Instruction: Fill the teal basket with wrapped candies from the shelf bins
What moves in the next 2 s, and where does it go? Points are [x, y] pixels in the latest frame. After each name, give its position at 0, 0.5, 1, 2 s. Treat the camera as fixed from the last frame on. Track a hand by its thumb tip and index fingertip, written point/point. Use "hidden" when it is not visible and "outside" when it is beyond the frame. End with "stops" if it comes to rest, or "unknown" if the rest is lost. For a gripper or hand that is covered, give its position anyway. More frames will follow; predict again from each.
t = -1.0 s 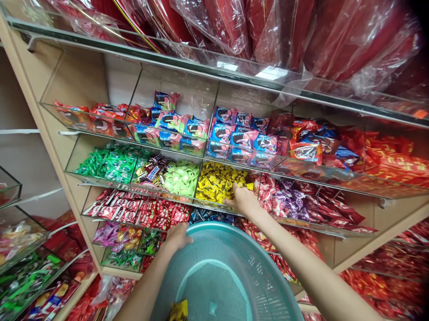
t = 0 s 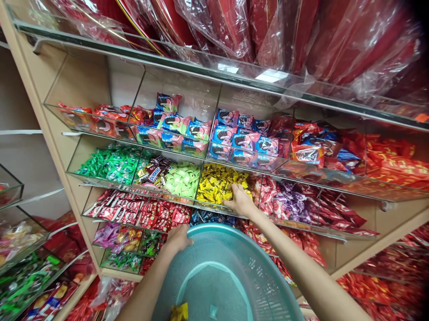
teal plastic basket: [225, 282] [225, 282] [225, 282] [224, 290]
handful of yellow wrapped candies: hidden [233, 190] [240, 183] [208, 272]
right hand: [224, 199]/[229, 191] [228, 191]/[230, 187] [231, 179]/[234, 178] [196, 252]/[195, 259]

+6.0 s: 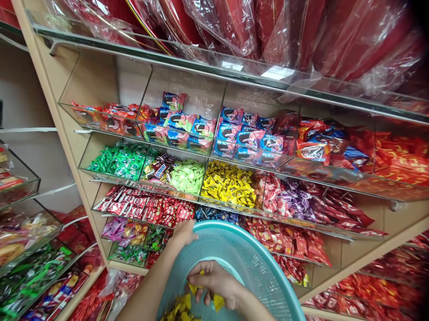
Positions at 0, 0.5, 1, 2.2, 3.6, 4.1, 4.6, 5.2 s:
teal plastic basket: [229, 281] [229, 280] [229, 281] [229, 280] [227, 262] stops
handful of yellow wrapped candies: [207, 292] [198, 297] [188, 302] hidden hidden hidden hidden hidden
right hand: [190, 285]/[187, 283] outside/[171, 320] outside/[176, 301] unknown

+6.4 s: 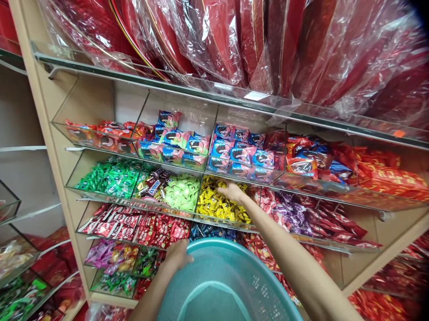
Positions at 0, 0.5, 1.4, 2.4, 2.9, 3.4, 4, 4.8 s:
teal plastic basket: [227, 290] [226, 298] [229, 318] [229, 309] [228, 309] [228, 305] [227, 296] [227, 295]
handful of yellow wrapped candies: [223, 186] [211, 255] hidden outside hidden hidden hidden hidden
right hand: [217, 189]/[217, 186] [205, 251]/[205, 248] unknown

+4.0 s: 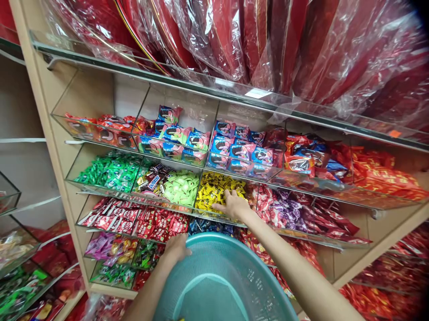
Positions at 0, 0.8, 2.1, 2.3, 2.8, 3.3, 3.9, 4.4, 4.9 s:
teal plastic basket: [223, 286] [223, 285] [223, 286] [223, 287] [224, 295] [224, 308] [224, 313] stops
handful of yellow wrapped candies: hidden hidden [227, 186] [228, 187] [211, 263] [199, 296] outside outside [202, 297]
right hand: [214, 204]/[225, 195] [209, 210]/[218, 196] [223, 188]/[224, 183] [228, 184]/[228, 183] [209, 257]/[204, 248] [195, 310]/[192, 296] outside outside [194, 308]/[191, 299]

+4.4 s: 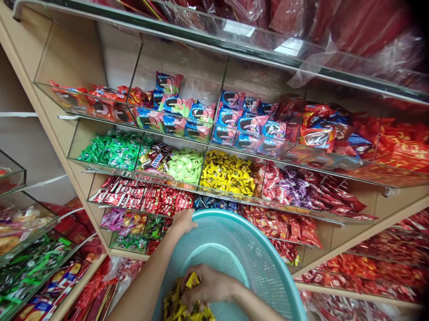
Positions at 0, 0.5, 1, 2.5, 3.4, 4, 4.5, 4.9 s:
teal plastic basket: [227, 273] [227, 274] [227, 275] [227, 275] [228, 275] [228, 276] [228, 271] [238, 271]
handful of yellow wrapped candies: [192, 282] [207, 262] [192, 278] hidden hidden hidden hidden hidden
left hand: [197, 225]/[194, 214] [197, 225]/[195, 214] [197, 225]/[195, 215] [197, 225]/[195, 215] [198, 225]/[196, 216] [199, 224]/[195, 217] [197, 226]/[196, 217] [205, 230]/[203, 221]
right hand: [182, 306]/[181, 296] [200, 270]/[197, 263] [184, 299]/[184, 287] [184, 277]/[183, 282] [188, 277]/[183, 266] [184, 273]/[178, 262] [179, 292]/[177, 270] [191, 290]/[188, 268]

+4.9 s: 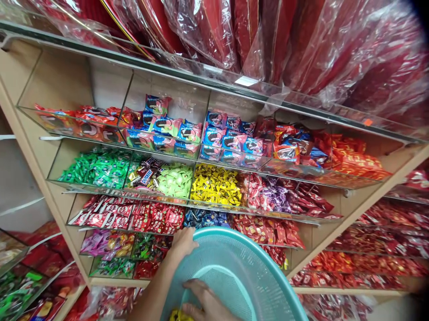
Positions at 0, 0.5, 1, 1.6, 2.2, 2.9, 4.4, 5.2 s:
teal plastic basket: [231, 284] [233, 267] [231, 267] [233, 269] stops
left hand: [197, 244]/[195, 235] [197, 236]/[194, 230] stops
right hand: [185, 311]/[182, 287] [226, 189]/[225, 180] [217, 193]/[227, 184] [220, 202]/[225, 186] [223, 198]/[225, 186] [224, 198]/[223, 189] [225, 185]/[226, 180] [224, 181]/[224, 178]

